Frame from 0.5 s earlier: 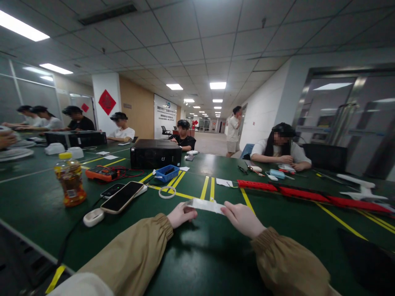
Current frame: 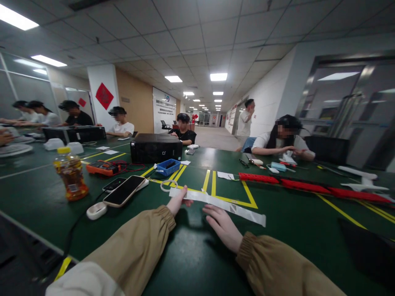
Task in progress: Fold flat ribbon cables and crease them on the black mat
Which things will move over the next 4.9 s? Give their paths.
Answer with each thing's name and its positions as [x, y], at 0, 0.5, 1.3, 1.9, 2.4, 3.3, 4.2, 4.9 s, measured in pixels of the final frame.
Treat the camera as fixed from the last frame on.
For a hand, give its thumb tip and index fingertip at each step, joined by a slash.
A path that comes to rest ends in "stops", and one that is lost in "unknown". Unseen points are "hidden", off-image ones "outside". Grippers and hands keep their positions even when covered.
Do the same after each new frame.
silver-white flat ribbon cable: [218, 198] [225, 199] [230, 202] [220, 197] [221, 198] [222, 209] [222, 211] [227, 214]
black mat: [370, 251] [370, 251] [370, 251] [370, 251] [370, 251] [370, 251] [370, 251] outside
right hand: [208, 216]/[203, 213] [234, 195]/[234, 207] [239, 199]/[237, 204] [235, 207]/[224, 199] [238, 206]/[229, 201] [226, 206]/[235, 220] [227, 208]/[235, 222] [331, 230]/[358, 241]

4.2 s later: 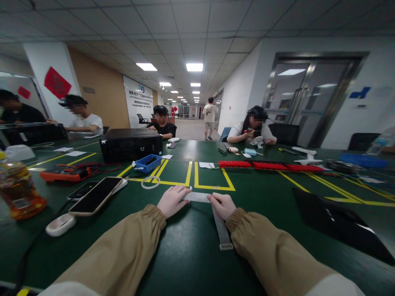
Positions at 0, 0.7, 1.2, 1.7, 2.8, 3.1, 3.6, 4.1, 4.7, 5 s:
silver-white flat ribbon cable: [205, 198] [210, 200] [210, 203] [210, 204] [216, 205] [215, 205] [214, 208] [213, 214] [214, 216] [213, 217]
black mat: [336, 220] [341, 221] [338, 219] [323, 210] [218, 188] [214, 200] [211, 203] stops
left hand: [189, 201]/[192, 191] [190, 203]/[193, 195] [191, 206]/[194, 198] [191, 206]/[195, 198] [192, 204]/[199, 193] [193, 205]/[199, 195] [193, 207]/[200, 199] [193, 213]/[196, 207] [195, 215]/[197, 209] [196, 216]/[197, 211]
right hand: [209, 195]/[217, 206] [289, 197]/[306, 202] [298, 200]/[325, 208] [290, 195]/[306, 197] [218, 213]/[213, 193] [216, 224]/[209, 199] [214, 228]/[207, 196] [218, 206]/[210, 195] [208, 202]/[202, 197] [202, 207]/[196, 198]

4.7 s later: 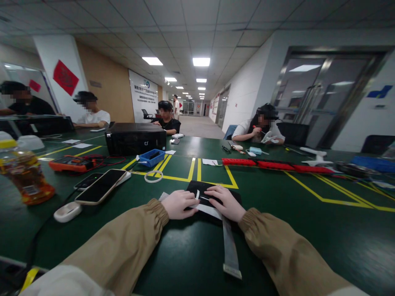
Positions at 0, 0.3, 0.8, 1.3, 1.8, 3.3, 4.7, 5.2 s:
silver-white flat ribbon cable: [215, 212] [215, 213] [214, 214] [213, 214] [213, 214] [217, 213] [238, 195] [269, 200]
black mat: [213, 201] [213, 201] [213, 201] [213, 201] [213, 201] [210, 200] [238, 180] hidden
left hand: [197, 210]/[199, 205] [198, 211]/[199, 207] [198, 216]/[199, 209] [198, 215]/[200, 208] [198, 215]/[200, 208] [199, 215]/[203, 206] [199, 219]/[202, 219] [200, 218]/[203, 218]
right hand: [211, 199]/[205, 193] [204, 203]/[198, 193] [203, 198]/[197, 192] [203, 199]/[197, 190] [204, 199]/[197, 191] [213, 191]/[213, 190] [249, 176]/[252, 174] unknown

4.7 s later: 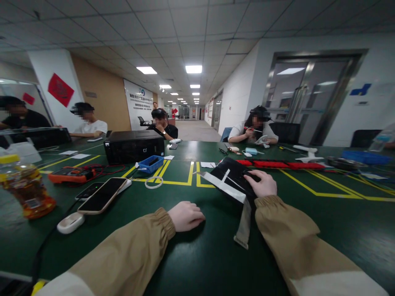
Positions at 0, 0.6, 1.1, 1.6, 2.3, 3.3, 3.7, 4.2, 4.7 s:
silver-white flat ribbon cable: [237, 195] [265, 197] [305, 201] stops
black mat: [233, 179] hidden hidden [303, 214] stops
left hand: [201, 220]/[204, 221] [201, 219]/[205, 220] [201, 219]/[205, 219] [201, 220]/[205, 219] [197, 210]/[201, 207] stops

